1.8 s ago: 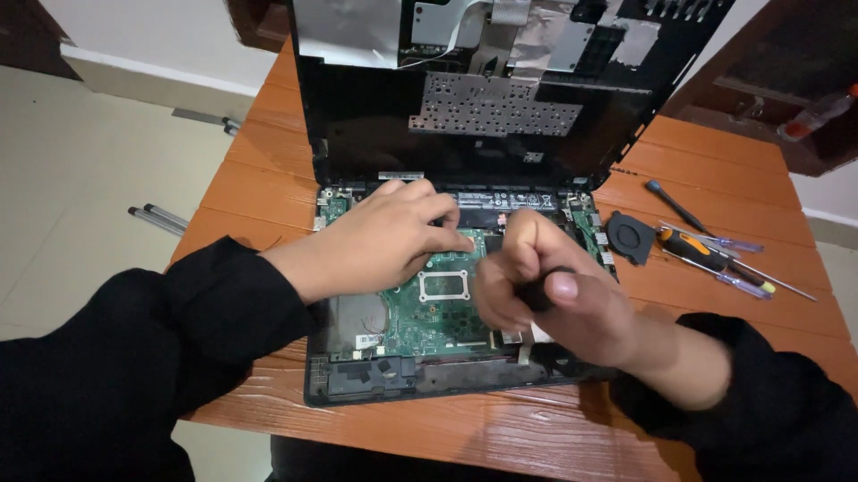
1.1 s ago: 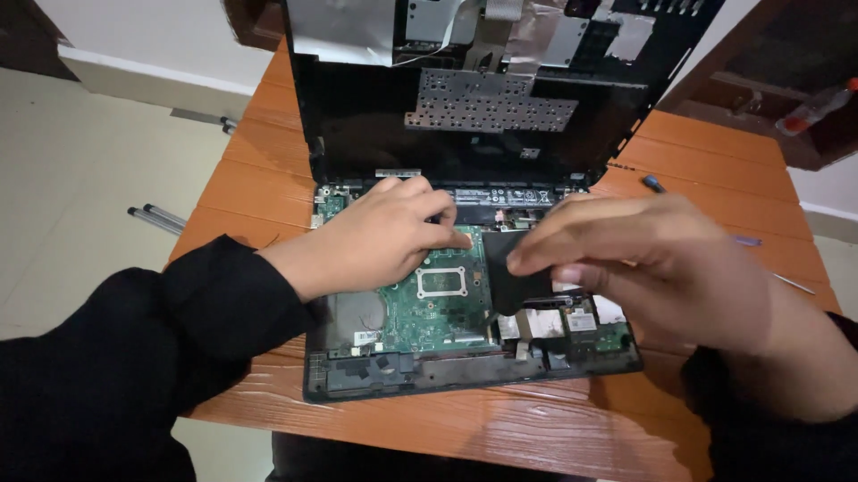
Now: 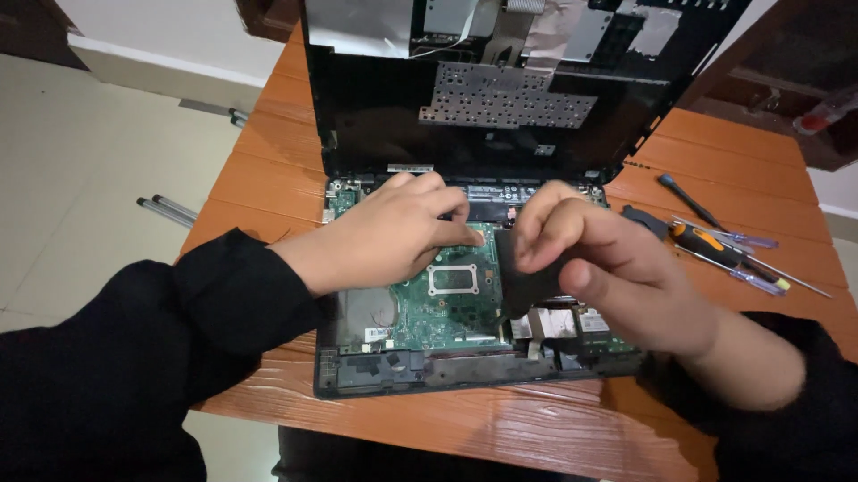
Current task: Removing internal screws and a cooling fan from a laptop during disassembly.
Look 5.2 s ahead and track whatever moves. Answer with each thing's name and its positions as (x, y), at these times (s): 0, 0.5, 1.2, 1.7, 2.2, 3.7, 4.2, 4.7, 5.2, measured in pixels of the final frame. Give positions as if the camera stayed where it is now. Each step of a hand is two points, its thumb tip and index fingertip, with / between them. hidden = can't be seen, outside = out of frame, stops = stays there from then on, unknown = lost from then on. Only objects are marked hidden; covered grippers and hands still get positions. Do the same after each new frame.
black-handled screwdriver: (528, 291) (526, 299) (527, 296) (533, 312) (537, 301) (555, 303) (543, 311) (543, 321) (559, 293)
left hand: (436, 239)/(480, 242) (435, 235)/(478, 241) (437, 239)/(479, 241) (437, 235)/(478, 241) (438, 248)/(476, 248) (479, 337)/(503, 313) (484, 335)/(489, 316) (485, 332)/(490, 319) (483, 331)/(496, 319)
right hand: (568, 273)/(531, 277) (603, 271)/(539, 290) (554, 288)/(539, 248) (568, 327)/(544, 295) (612, 321)/(541, 316) (584, 294)/(589, 278) (557, 295)/(545, 297) (587, 318)/(524, 305) (533, 309)/(599, 247)

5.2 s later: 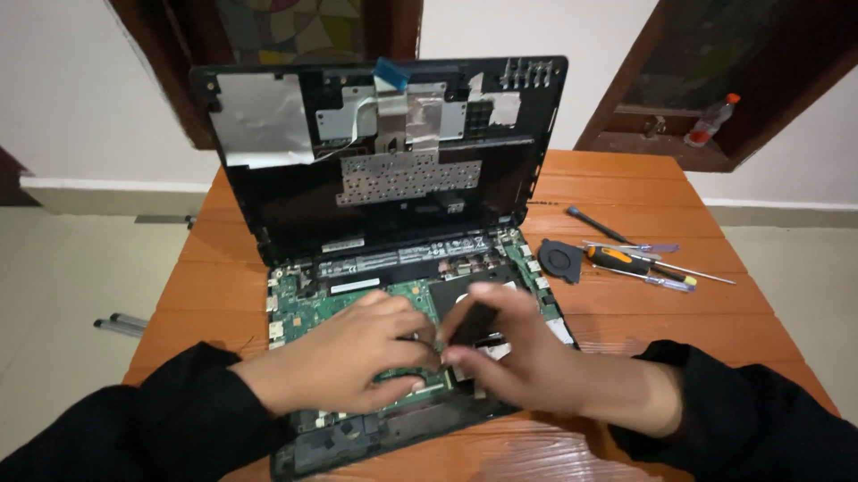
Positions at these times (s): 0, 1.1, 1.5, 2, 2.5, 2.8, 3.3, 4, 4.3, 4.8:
black-handled screwdriver: (465, 335) (507, 291) (506, 293) (508, 291) (476, 331) (477, 334) (476, 349) (491, 369) (492, 361) (497, 359)
left hand: (422, 384)/(435, 369) (417, 367)/(436, 376) (417, 369)/(437, 378) (412, 368)/(434, 372) (416, 371)/(435, 350) (415, 369)/(434, 350) (416, 375)/(435, 351) (420, 344)/(439, 342) stops
right hand: (454, 353)/(479, 290) (491, 301)/(524, 232) (490, 302)/(524, 233) (493, 302)/(528, 236) (482, 353)/(514, 301) (483, 358)/(512, 307) (480, 372)/(521, 330) (481, 384)/(522, 354) (478, 381)/(523, 347) (480, 381)/(526, 344)

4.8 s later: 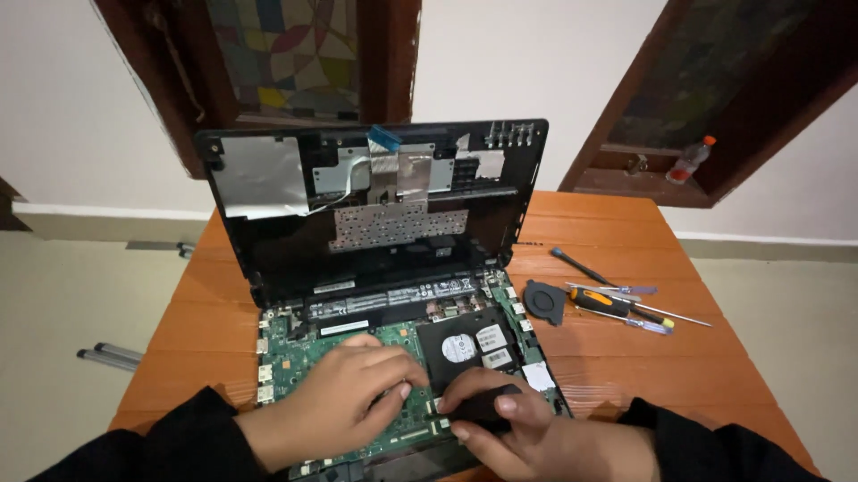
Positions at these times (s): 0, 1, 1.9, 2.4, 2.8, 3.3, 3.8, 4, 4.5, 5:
black-handled screwdriver: (477, 408) (448, 395) (440, 388) (446, 392) (452, 388) (444, 396) (447, 400) (445, 401) (445, 401) (436, 411)
left hand: (405, 383)/(426, 389) (403, 381)/(422, 387) (399, 391)/(424, 391) (400, 393)/(427, 391) (403, 395)/(427, 391) stops
right hand: (463, 427)/(503, 398) (483, 396)/(462, 376) (476, 391)/(457, 376) (476, 398)/(489, 376) (489, 408)/(498, 356) (496, 394)/(477, 387) (486, 406)/(488, 388) (490, 409)/(475, 397) (485, 406)/(475, 396) (486, 432)/(457, 416)

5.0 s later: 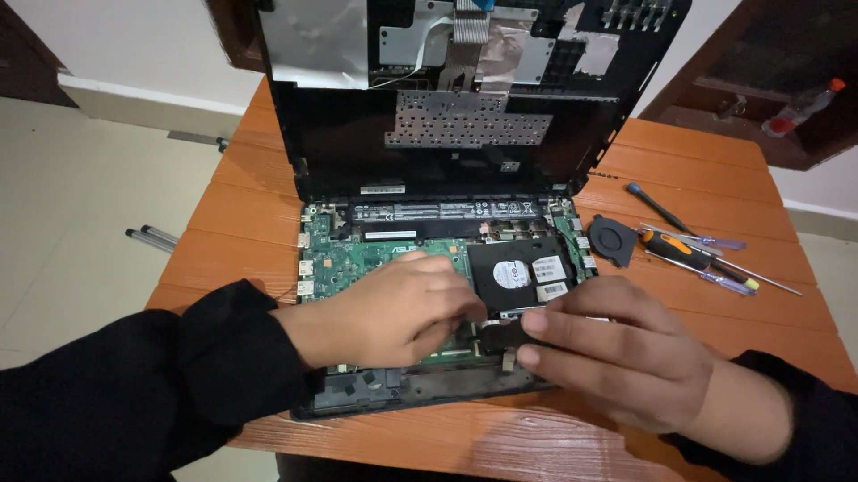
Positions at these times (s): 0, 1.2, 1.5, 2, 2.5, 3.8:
black-handled screwdriver: (504, 336) (518, 325) (504, 309) (490, 308) (495, 323) (511, 321)
left hand: (451, 320)/(476, 322) (521, 355)/(508, 317) (519, 341)/(477, 311) (495, 331)/(518, 283) (472, 291)/(534, 293) (516, 307)/(543, 293)
right hand: (562, 366)/(529, 344) (560, 309)/(538, 280) (478, 345)/(493, 336) (480, 336)/(478, 336) (489, 338)/(478, 336) (489, 343)/(486, 340)

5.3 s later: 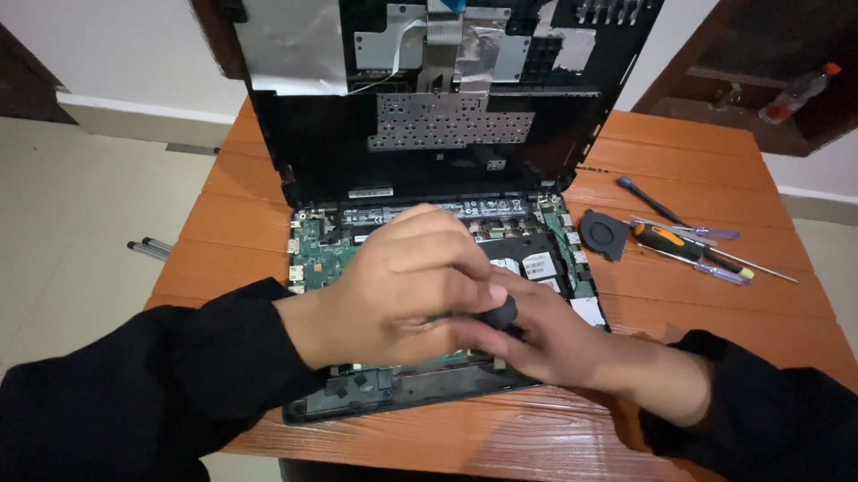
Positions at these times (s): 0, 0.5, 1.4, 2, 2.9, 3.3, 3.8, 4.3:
black-handled screwdriver: (496, 315) (487, 316) (506, 312) (492, 331) (478, 332) (497, 322) (492, 323) (488, 324)
left hand: (496, 340)/(494, 301) (494, 324)/(519, 299) (488, 309)/(532, 288) (476, 317)/(525, 313) (475, 304)/(529, 312) (505, 335)/(512, 306) (486, 326)/(535, 327) (509, 341)/(504, 312)

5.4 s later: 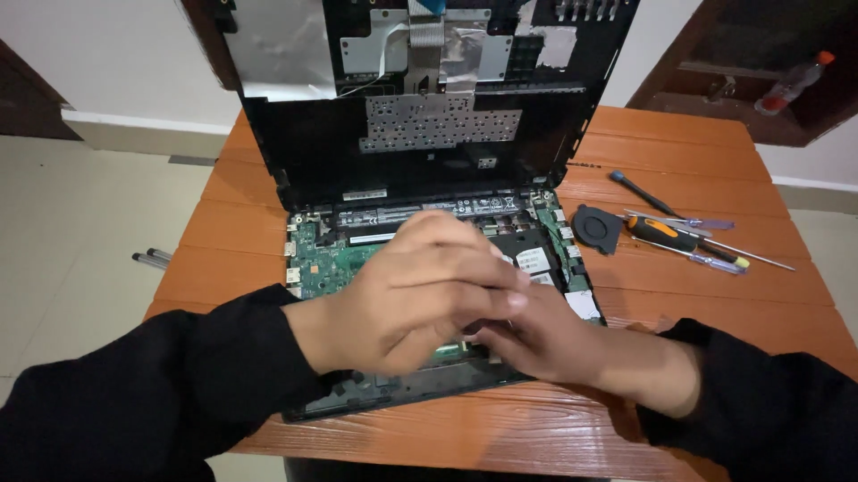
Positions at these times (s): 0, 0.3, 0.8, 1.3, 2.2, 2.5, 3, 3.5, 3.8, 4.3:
black-handled screwdriver: (475, 325) (472, 313) (523, 224) (520, 226) (515, 230) (516, 230) (515, 232) (515, 231) (514, 235) (515, 274)
left hand: (461, 308)/(518, 305) (490, 318)/(508, 295) (450, 346)/(454, 346) (436, 327)/(450, 334) (427, 310)/(453, 329) (431, 314)/(454, 338) (456, 332)/(456, 333) (464, 359)/(448, 340) (461, 371)/(445, 340) (445, 250)/(422, 269)
right hand: (474, 333)/(464, 319) (479, 337)/(459, 309) (504, 251)/(507, 222) (498, 254)/(503, 225) (497, 254)/(500, 225) (497, 255)/(500, 224) (496, 255)/(499, 225) (497, 256)/(498, 226) (496, 262)/(498, 230) (490, 298)/(483, 275)

